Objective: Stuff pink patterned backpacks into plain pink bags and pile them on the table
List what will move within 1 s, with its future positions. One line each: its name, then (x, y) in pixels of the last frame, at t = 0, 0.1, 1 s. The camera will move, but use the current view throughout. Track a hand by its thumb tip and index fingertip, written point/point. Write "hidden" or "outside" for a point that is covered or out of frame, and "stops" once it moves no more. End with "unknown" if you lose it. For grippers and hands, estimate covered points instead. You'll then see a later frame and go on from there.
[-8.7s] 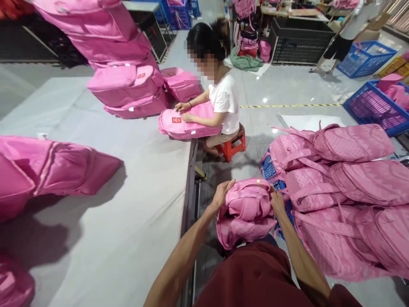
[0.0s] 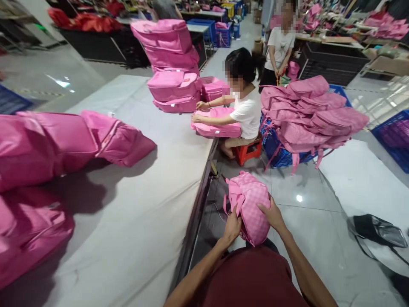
left hand: (240, 220)/(240, 203) (238, 219)/(239, 203) (247, 213)/(242, 200)
right hand: (257, 203)/(264, 191) (257, 203)/(264, 192) (275, 196)/(277, 208)

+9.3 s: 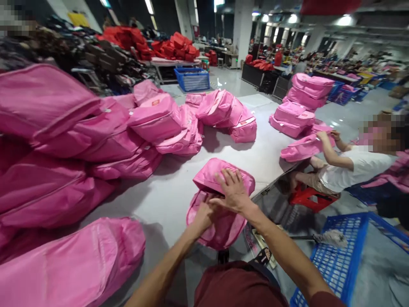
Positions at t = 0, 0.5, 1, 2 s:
pink backpack with plain lining: (220, 203) (234, 199) (285, 239) (332, 230)
right hand: (216, 193)/(216, 174) (244, 185)/(240, 177) (323, 252)/(314, 239) (344, 209)/(349, 226)

